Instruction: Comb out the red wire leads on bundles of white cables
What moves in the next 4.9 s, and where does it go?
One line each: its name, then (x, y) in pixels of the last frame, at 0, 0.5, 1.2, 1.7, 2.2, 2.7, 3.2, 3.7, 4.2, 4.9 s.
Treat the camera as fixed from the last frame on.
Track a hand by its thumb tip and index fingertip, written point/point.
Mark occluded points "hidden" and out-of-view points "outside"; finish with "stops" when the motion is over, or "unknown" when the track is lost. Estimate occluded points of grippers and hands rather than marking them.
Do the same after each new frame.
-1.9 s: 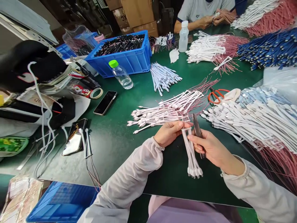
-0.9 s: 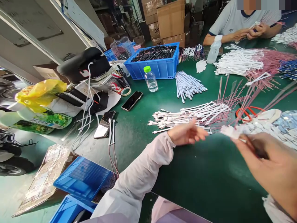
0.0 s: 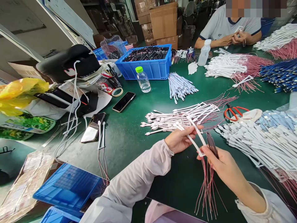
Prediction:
metal utility knife: (213, 149) (207, 151) (204, 153) (204, 151) (211, 149) (215, 137) (216, 138) (211, 138) (210, 142) (211, 152)
white cable bundle with red leads: (199, 147) (195, 151) (194, 152) (194, 151) (188, 146) (185, 162) (186, 162) (177, 148) (175, 145) (177, 144)
left hand: (198, 128)/(203, 129) (194, 124)/(194, 124) (194, 125)/(195, 118) (194, 125)/(196, 119) (190, 122)/(198, 120) (207, 141)/(201, 152) (211, 151)/(203, 149) (198, 129)/(195, 133) (196, 128)/(195, 132) (198, 134)/(185, 139)
right hand: (201, 146)/(199, 155) (197, 150)/(192, 156) (195, 153)/(192, 158) (196, 150)/(191, 154) (203, 149)/(204, 141) (204, 139)/(203, 135) (204, 142)/(204, 143) (209, 140)/(206, 143) (210, 143)/(202, 133) (207, 142)/(199, 132)

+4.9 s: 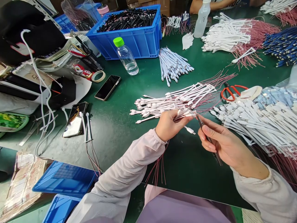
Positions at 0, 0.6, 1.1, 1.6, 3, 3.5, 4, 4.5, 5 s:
metal utility knife: (209, 139) (208, 139) (209, 138) (210, 126) (209, 157) (209, 157) (209, 157) (201, 130) (211, 146)
white cable bundle with red leads: (170, 131) (170, 131) (170, 135) (175, 141) (187, 136) (188, 136) (182, 138) (169, 139) (169, 133)
left hand: (193, 118)/(179, 125) (193, 117)/(180, 124) (193, 116)/(193, 121) (188, 110)/(195, 120) (186, 108)/(186, 111) (181, 104)/(187, 109) (185, 108)/(190, 104) (188, 107)/(198, 113) (192, 118)/(191, 125)
right hand: (203, 126)/(194, 116) (202, 127)/(195, 115) (202, 129)/(196, 116) (202, 125)/(200, 121) (188, 133)/(179, 137) (188, 133)/(179, 137) (184, 138)/(175, 142) (204, 130)/(207, 131) (205, 128)/(195, 118)

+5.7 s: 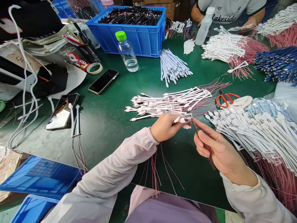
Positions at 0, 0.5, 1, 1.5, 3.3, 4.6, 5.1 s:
metal utility knife: (204, 145) (203, 143) (203, 142) (206, 144) (227, 144) (234, 137) (229, 138)
white cable bundle with red leads: (165, 133) (163, 135) (163, 141) (165, 141) hidden hidden hidden
left hand: (188, 122)/(190, 125) (192, 121)/(192, 130) (189, 119)/(189, 131) (190, 118)/(191, 126) (199, 90)/(197, 86) (208, 128)/(200, 129) (206, 126)/(196, 127)
right hand: (198, 131)/(192, 120) (198, 131)/(192, 120) (200, 130)/(194, 125) (205, 126)/(201, 135) (215, 128)/(204, 130) (210, 125)/(206, 124) (206, 127)/(204, 126)

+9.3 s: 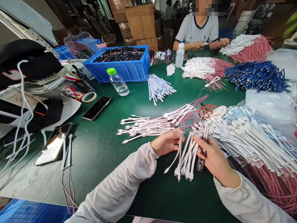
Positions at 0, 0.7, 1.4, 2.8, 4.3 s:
metal utility knife: (203, 149) (200, 151) (200, 158) (202, 157) (219, 145)
white cable bundle with red leads: (189, 150) (190, 154) (186, 143) (187, 147) (177, 118)
left hand: (182, 136)/(181, 138) (191, 142)/(188, 141) (182, 132)/(181, 127) (184, 133)/(183, 135) (178, 114)/(181, 114)
right hand: (194, 137)/(197, 141) (190, 143)/(190, 147) (188, 142)/(187, 148) (189, 148)/(192, 145) (212, 132)/(210, 125)

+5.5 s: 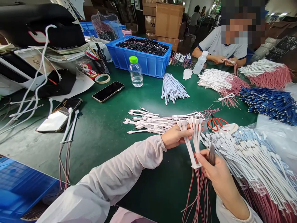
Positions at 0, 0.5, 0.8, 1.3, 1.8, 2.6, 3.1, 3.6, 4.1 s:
metal utility knife: hidden (210, 157) (212, 159) (211, 154) (211, 154) (249, 161) (252, 167) (255, 174) (208, 156)
white cable bundle with red leads: (194, 155) (193, 154) (197, 155) (196, 158) (196, 156) (220, 153) hidden hidden hidden
small white cable bundle with red leads: hidden hidden hidden hidden hidden hidden hidden (156, 91) (187, 153)
left hand: (199, 131)/(205, 130) (200, 130)/(203, 125) (208, 142)/(205, 130) (201, 133)/(199, 134) (201, 133)/(197, 134) (193, 102)/(209, 111) (162, 123)/(162, 113) (166, 86)/(160, 93) (191, 143)/(189, 142)

